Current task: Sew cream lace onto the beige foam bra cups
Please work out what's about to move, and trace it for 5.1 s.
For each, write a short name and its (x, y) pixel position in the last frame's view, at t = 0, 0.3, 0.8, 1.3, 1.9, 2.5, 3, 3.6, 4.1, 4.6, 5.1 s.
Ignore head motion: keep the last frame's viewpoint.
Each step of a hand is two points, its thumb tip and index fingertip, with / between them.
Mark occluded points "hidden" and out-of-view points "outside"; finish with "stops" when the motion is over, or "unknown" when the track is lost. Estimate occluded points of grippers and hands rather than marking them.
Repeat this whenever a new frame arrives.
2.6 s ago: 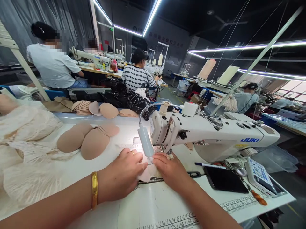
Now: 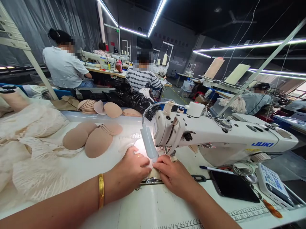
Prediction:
beige foam bra cup with lace: (143, 154) (141, 144) (137, 144) stops
cream lace piece: hidden hidden hidden outside (96, 227) (119, 214) (125, 199) (130, 219) (121, 214) (118, 166) (140, 166)
beige foam bra cup: hidden hidden hidden hidden hidden hidden (110, 128) (111, 190) outside (119, 168) (142, 170)
left hand: (138, 171)/(141, 177) (142, 160)/(145, 164) (104, 216)/(113, 196) outside (53, 219)/(71, 197) (100, 158)/(104, 157) (124, 129)/(123, 122) (95, 195)/(84, 193) outside/(122, 187) (96, 168)/(93, 183) (132, 168)/(135, 178)
right hand: (164, 169)/(153, 169) (163, 167)/(151, 162) (159, 172)/(150, 169) (124, 223)/(111, 210) (122, 217)/outside (138, 183)/(141, 194) (136, 170)/(141, 179) (151, 167)/(142, 178) (136, 214)/(131, 211) (147, 182)/(133, 186) (157, 172)/(147, 176)

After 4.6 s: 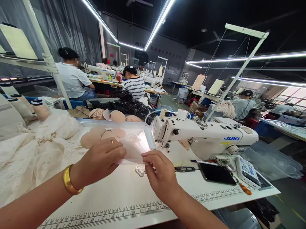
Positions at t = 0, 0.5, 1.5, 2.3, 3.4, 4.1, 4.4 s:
cream lace piece: (131, 151) (143, 159) (147, 160) (138, 143) (126, 160) (119, 162) (131, 179)
beige foam bra cup: (132, 153) (146, 162) (149, 161) (146, 153) (131, 168) (127, 172) (136, 188)
left hand: (118, 153)/(117, 162) (137, 162)/(140, 168) (148, 163)/(147, 168) (148, 156)/(145, 160) (138, 210)/(142, 191) unknown
right hand: (151, 162)/(142, 162) (156, 163)/(149, 166) (159, 165)/(154, 170) (159, 161)/(152, 161) (140, 169)/(141, 159) (136, 176)/(138, 163) (143, 184)/(147, 168)

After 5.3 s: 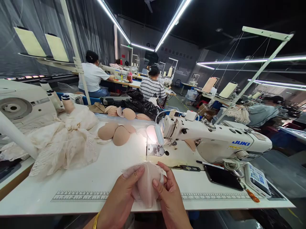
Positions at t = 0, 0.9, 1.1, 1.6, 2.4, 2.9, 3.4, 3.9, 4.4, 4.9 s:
cream lace piece: (144, 178) (146, 165) (162, 188) (157, 177) (158, 176) (156, 168) (156, 165) (157, 162) (156, 154) (162, 156)
beige foam bra cup: (148, 183) (148, 167) (158, 183) (158, 162) (158, 160) (156, 153) (155, 150) (155, 147) (155, 151) (155, 154)
left hand: (146, 166)/(151, 164) (144, 153)/(147, 156) unknown
right hand: (155, 178)/(159, 163) (152, 185)/(153, 170) (161, 171)/(158, 176) (166, 157)/(159, 159) (168, 157)/(161, 158) (168, 156)/(164, 162) (170, 156)/(164, 155) (172, 151)/(166, 149) (161, 160)/(159, 157) (172, 156)/(169, 159)

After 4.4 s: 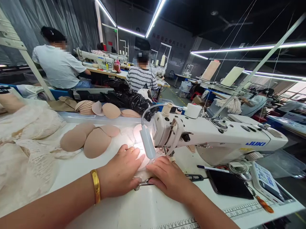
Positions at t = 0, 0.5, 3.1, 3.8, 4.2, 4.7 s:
cream lace piece: (145, 169) (154, 170) (145, 163) (138, 144) (138, 145) (144, 160)
beige foam bra cup: (144, 163) (144, 169) (143, 160) (140, 148) (140, 146) (145, 161)
left hand: (137, 177)/(136, 171) (134, 177)/(138, 179) (139, 170)/(140, 175) (144, 164)/(142, 168) (127, 135)/(137, 134) (140, 171)/(137, 173)
right hand: (152, 177)/(149, 172) (168, 167)/(164, 173) (158, 170)/(153, 173) (158, 166)/(151, 164) stops

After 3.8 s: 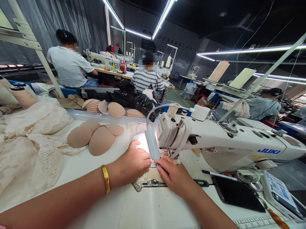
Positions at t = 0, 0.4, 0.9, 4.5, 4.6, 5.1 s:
cream lace piece: (142, 144) (142, 145) (147, 161) (18, 79) hidden hidden
beige foam bra cup: (143, 148) (144, 146) (148, 162) (44, 92) hidden hidden
black thread snips: (201, 183) (201, 183) (201, 183) (182, 195) (164, 201) (119, 213)
left hand: (147, 164)/(146, 168) (131, 134)/(141, 133) (143, 171)/(140, 173) (59, 114)/(57, 106) (93, 166)/(93, 155) outside/(130, 167)
right hand: (161, 167)/(154, 165) (161, 166)/(155, 164) (160, 166)/(155, 163) (183, 196)/(179, 189) (166, 209)/(161, 202) (124, 215)/(123, 222)

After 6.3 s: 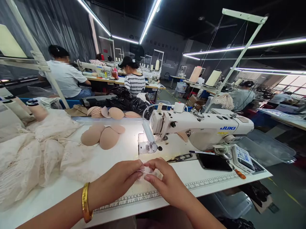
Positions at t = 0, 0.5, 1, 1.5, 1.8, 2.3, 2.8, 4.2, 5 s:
cream lace piece: (148, 175) (139, 177) (138, 173) (138, 175) (138, 174) (142, 189) (147, 179) (146, 150) (147, 154)
beige foam bra cup: hidden hidden hidden hidden (111, 120) (134, 173) (137, 186) (148, 157) (148, 153)
left hand: (142, 170)/(139, 179) (132, 211)/(134, 197) (123, 134)/(123, 128) (126, 127)/(123, 127) (119, 121)/(118, 124) (128, 172)/(118, 177) (132, 177)/(129, 173) (139, 155)/(143, 161) (148, 151)/(145, 157)
right hand: (146, 176)/(144, 167) (141, 164)/(141, 166) (142, 157)/(145, 158) (143, 153)/(146, 156) (143, 154)/(145, 156) (153, 148)/(148, 154) (148, 171)/(147, 159) (157, 155)/(150, 156) (157, 155)/(151, 154)

